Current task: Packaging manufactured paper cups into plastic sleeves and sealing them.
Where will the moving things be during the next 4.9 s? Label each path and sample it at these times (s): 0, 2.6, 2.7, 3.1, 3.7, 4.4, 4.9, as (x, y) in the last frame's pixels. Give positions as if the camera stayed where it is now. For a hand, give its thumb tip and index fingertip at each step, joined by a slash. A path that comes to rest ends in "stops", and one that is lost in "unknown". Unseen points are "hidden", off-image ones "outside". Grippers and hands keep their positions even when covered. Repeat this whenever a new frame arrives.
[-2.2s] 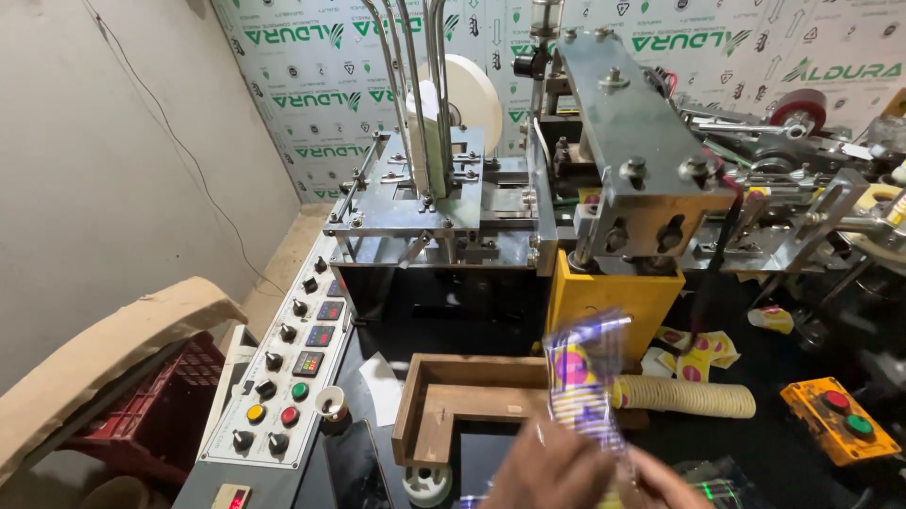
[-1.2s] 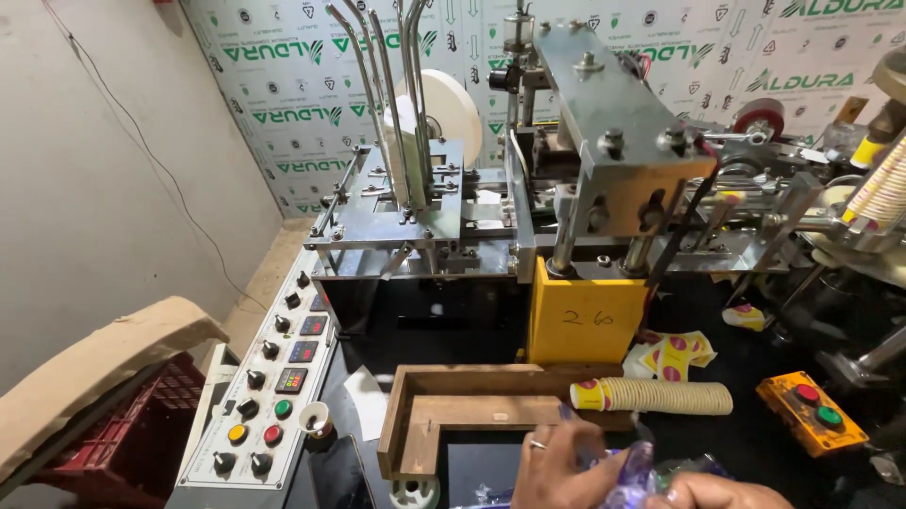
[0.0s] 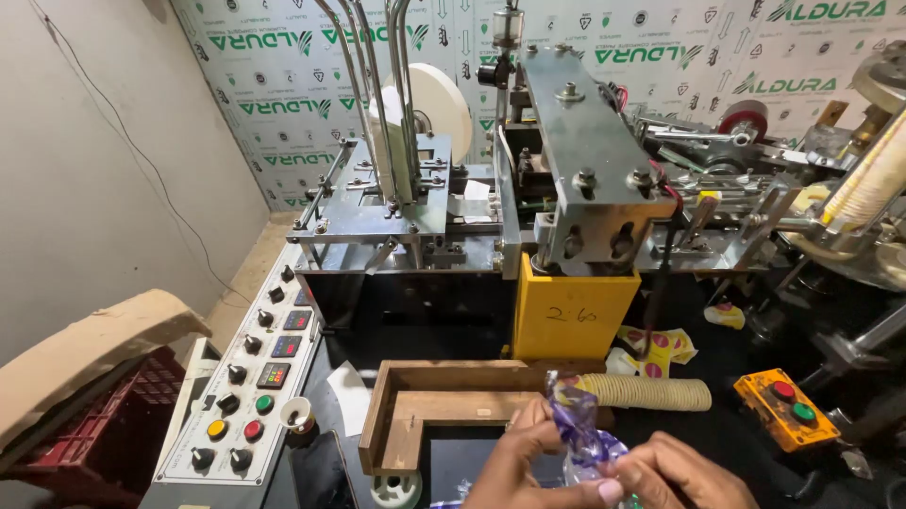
stack of yellow paper cups: (637, 392) (533, 395) (482, 404) (462, 393) stops
clear plastic sleeve with purple print: hidden outside outside outside outside outside (587, 491)
right hand: (621, 460)/(618, 465) (598, 431)/(613, 397) (564, 456)/(565, 409) (617, 472)/(609, 457) outside (661, 490)/(638, 441) (684, 485)/(684, 481)

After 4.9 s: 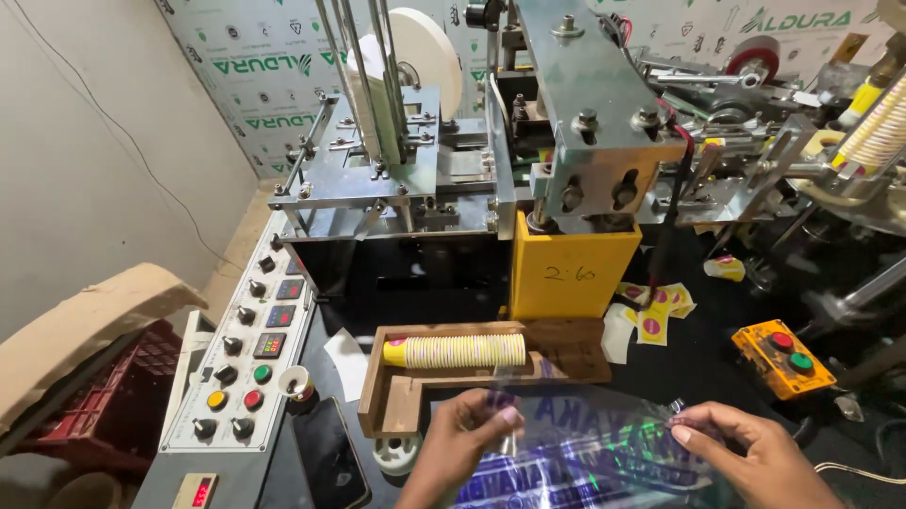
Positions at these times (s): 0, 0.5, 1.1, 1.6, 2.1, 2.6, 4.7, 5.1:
clear plastic sleeve with purple print: (583, 438) (594, 438) (601, 440) (613, 435) (615, 425) (601, 438) hidden (576, 439)
left hand: (512, 416)/(514, 417) (536, 412)/(527, 427) (530, 418)/(522, 434) (531, 424)/(534, 433) (544, 399)/(532, 412) (605, 440)/(577, 441) unknown
right hand: (679, 430)/(679, 427) (662, 420)/(666, 424) (692, 423)/(696, 427) (714, 424)/(714, 422) (697, 415)/(698, 402) (604, 429)/(605, 428) unknown

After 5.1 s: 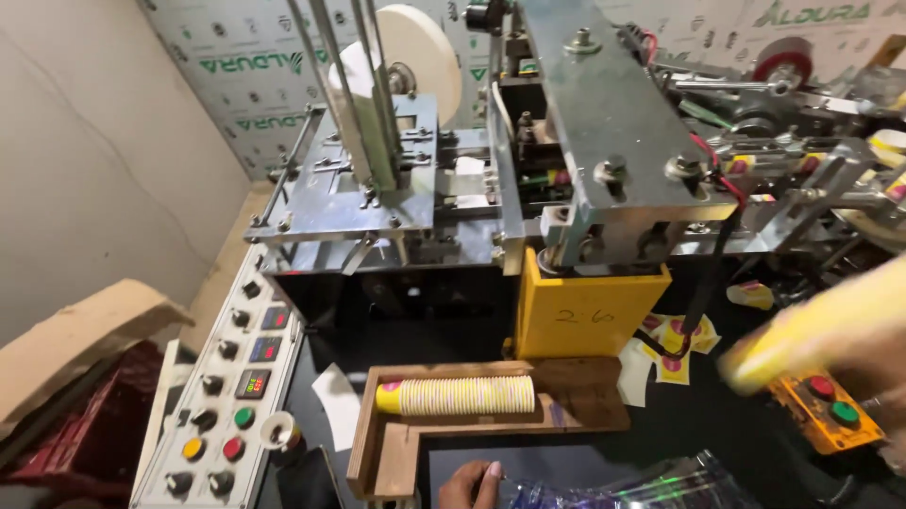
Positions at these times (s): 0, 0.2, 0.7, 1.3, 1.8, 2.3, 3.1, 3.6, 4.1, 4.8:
stack of yellow paper cups: (454, 396) (454, 396) (454, 396) (449, 399) (465, 400) (548, 458) (556, 472) (510, 492) (558, 459) outside
clear plastic sleeve with purple print: (580, 495) (567, 500) (562, 507) (565, 488) (565, 488) (491, 483) (531, 427) (515, 475) (565, 441) (648, 496)
stack of yellow paper cups: hidden (690, 394) (593, 392) (585, 391) (629, 403) stops
left hand: (494, 465)/(497, 470) (505, 466)/(506, 476) (503, 467)/(498, 472) (534, 456)/(527, 452) (411, 428)/(410, 427) (487, 450)/(486, 441) outside unknown

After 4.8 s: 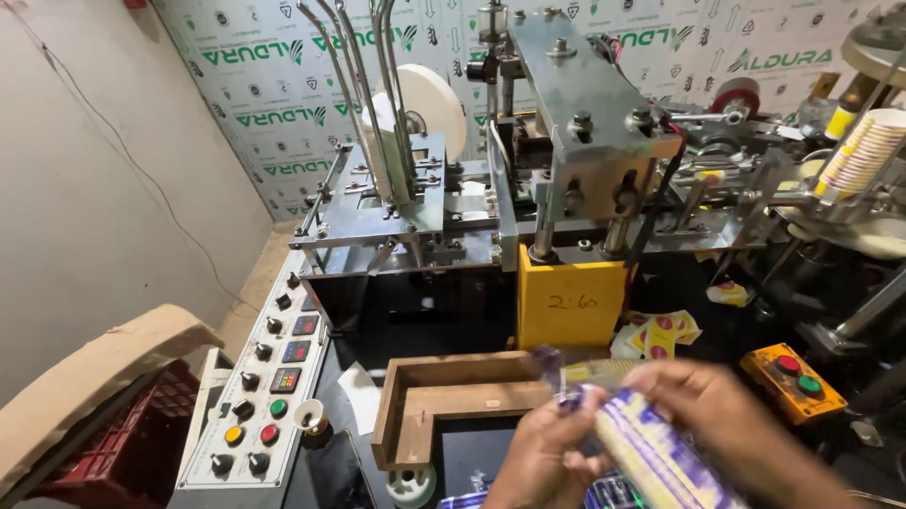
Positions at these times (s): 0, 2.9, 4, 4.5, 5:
stack of yellow paper cups: (609, 373) (600, 369) hidden (445, 358) (445, 358)
short stack of yellow paper cups: (861, 156) (861, 156) (831, 63) hidden hidden
right hand: (656, 388)/(638, 384) (647, 381)/(661, 355) (790, 147)/(894, 117) unknown

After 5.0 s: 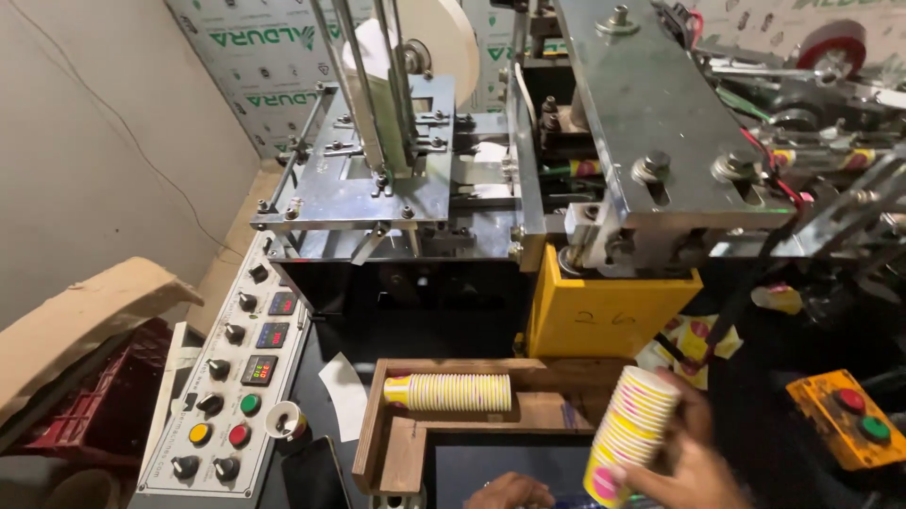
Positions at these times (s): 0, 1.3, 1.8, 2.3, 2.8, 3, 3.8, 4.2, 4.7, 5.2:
short stack of yellow paper cups: hidden (562, 459) (549, 456) (574, 448) (549, 478) (564, 456) (580, 438) (583, 437) (601, 428) (543, 394)
single yellow paper cup: hidden hidden hidden hidden hidden hidden hidden hidden (537, 471) (505, 482)
left hand: (547, 505)/(541, 500) (544, 460)/(563, 476) (484, 416)/(556, 462) (505, 430)/(569, 465) (507, 419)/(556, 452) (505, 422)/(549, 443) (519, 428)/(546, 468) (520, 431)/(543, 463) (512, 434)/(540, 466) (475, 453)/(512, 452)

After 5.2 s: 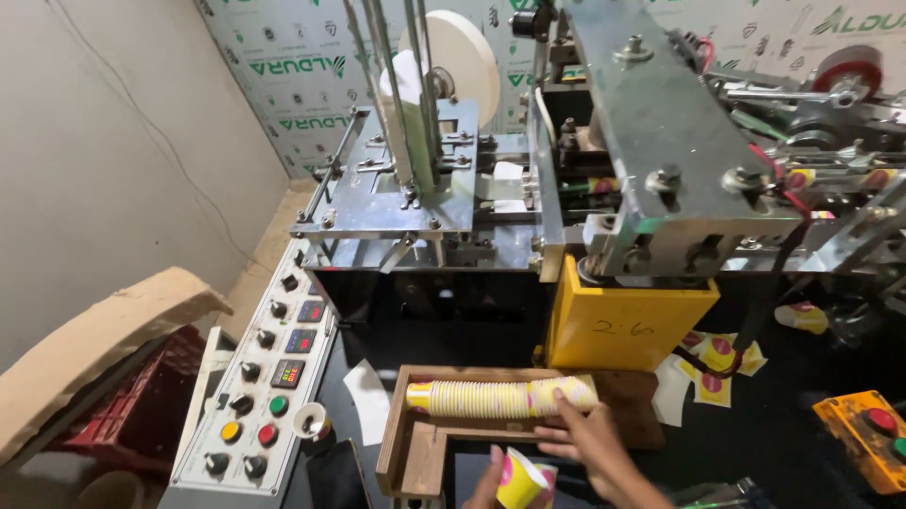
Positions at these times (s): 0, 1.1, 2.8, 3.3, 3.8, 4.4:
single yellow paper cup: (521, 481) (386, 429) hidden hidden (371, 377) (371, 377)
clear plastic sleeve with purple print: (637, 504) (637, 504) hidden hidden outside outside
left hand: (493, 452)/(529, 455) (435, 423)/(416, 408) unknown
right hand: (555, 397)/(564, 402) (655, 435)/(651, 430) unknown

